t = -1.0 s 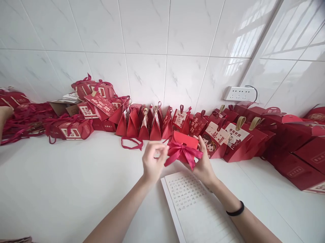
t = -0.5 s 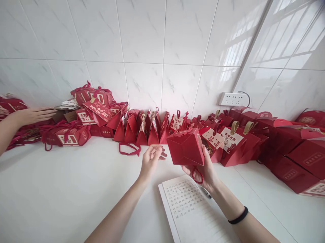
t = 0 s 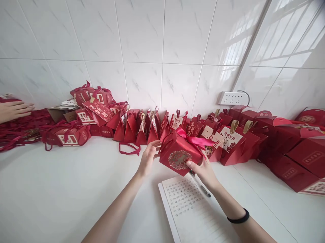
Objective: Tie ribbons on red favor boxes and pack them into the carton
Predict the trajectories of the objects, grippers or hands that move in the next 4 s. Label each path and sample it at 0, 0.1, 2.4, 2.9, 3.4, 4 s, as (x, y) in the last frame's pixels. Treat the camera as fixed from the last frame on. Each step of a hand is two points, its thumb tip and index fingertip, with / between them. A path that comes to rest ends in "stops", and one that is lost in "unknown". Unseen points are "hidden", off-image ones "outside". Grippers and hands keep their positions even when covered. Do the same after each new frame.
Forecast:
black and clear pen: (201, 184) (201, 184) hidden (240, 210) (217, 239) outside
left hand: (154, 146)/(161, 142) (159, 151)/(163, 141) unknown

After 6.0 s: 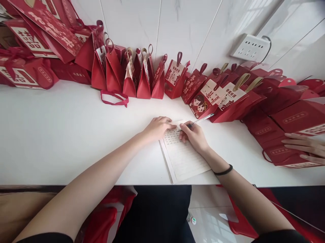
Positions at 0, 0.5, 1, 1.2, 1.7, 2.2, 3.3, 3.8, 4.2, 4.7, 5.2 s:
black and clear pen: (199, 121) (206, 128) (204, 128) (205, 128) (205, 128) hidden (202, 139) stops
red favor box with cream lettering and ribbon bow: (26, 73) (26, 73) (26, 73) (26, 73) (26, 73) (26, 73) (26, 73) (26, 73) (16, 78) stops
left hand: (166, 128)/(176, 126) (177, 137)/(175, 128) (177, 137)/(175, 128) (176, 137)/(175, 128) (177, 137)/(175, 128) (173, 136)/(174, 128) (131, 104)/(120, 92) (72, 94)/(49, 83) (41, 84)/(1, 84) unknown
right hand: (180, 124)/(184, 130) (187, 133)/(194, 138) (187, 135)/(194, 139) (187, 135)/(194, 139) (187, 136)/(194, 139) (202, 121)/(202, 125) (168, 124)/(161, 128) (169, 130)/(164, 134) (168, 130)/(164, 134) (169, 129)/(162, 131) (169, 128)/(162, 130)

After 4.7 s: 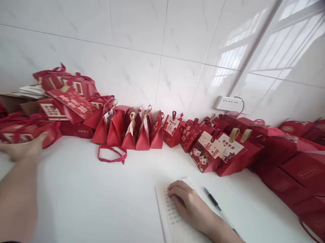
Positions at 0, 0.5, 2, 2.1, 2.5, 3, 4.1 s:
red favor box with cream lettering and ribbon bow: (26, 134) (26, 134) (151, 142) (154, 143) (159, 150) (180, 154) (168, 157)
right hand: (175, 193)/(166, 196) (174, 191)/(166, 194) (178, 193)/(172, 184) (180, 189)/(173, 177) (178, 180)/(176, 159) (190, 164)/(190, 149) (183, 166)/(180, 162)

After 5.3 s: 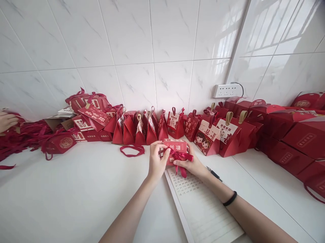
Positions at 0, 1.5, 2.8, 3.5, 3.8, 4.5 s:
red favor box with cream lettering and ribbon bow: (176, 153) (170, 154) (168, 150) (171, 151) (169, 151) (169, 155)
left hand: (168, 149)/(167, 149) (168, 151)/(166, 151) (171, 156)/(170, 158) (165, 150)/(163, 141) (160, 145)/(158, 139) (161, 147)/(167, 146)
right hand: (175, 161)/(182, 140) (181, 145)/(180, 150) (170, 172)/(164, 175) (181, 151)/(177, 151) (181, 150)/(175, 150) (167, 170)/(163, 166)

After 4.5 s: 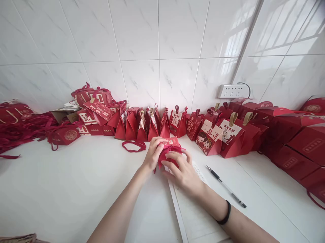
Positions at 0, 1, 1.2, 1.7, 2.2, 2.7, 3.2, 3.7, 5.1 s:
red favor box with cream lettering and ribbon bow: (170, 152) (171, 151) (171, 151) (171, 151) (170, 151) (172, 150) (173, 152) (174, 151) (177, 153)
left hand: (162, 143)/(168, 143) (170, 150)/(170, 151) (169, 149)/(170, 150) (168, 148)/(170, 149) (168, 149)/(169, 149) (167, 146)/(162, 144) (162, 146)/(163, 149) (161, 148)/(162, 152) (164, 146)/(164, 149)
right hand: (167, 166)/(164, 162) (174, 166)/(166, 170) (174, 166)/(167, 171) (170, 171)/(166, 174) (178, 152)/(184, 162) (179, 149)/(182, 155) (182, 147)/(185, 154) (185, 146)/(188, 154) (181, 167)/(185, 137)

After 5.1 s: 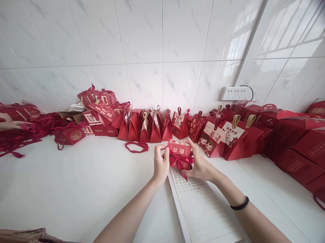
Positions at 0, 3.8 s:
right hand: (183, 168)/(188, 138) (183, 161)/(189, 162)

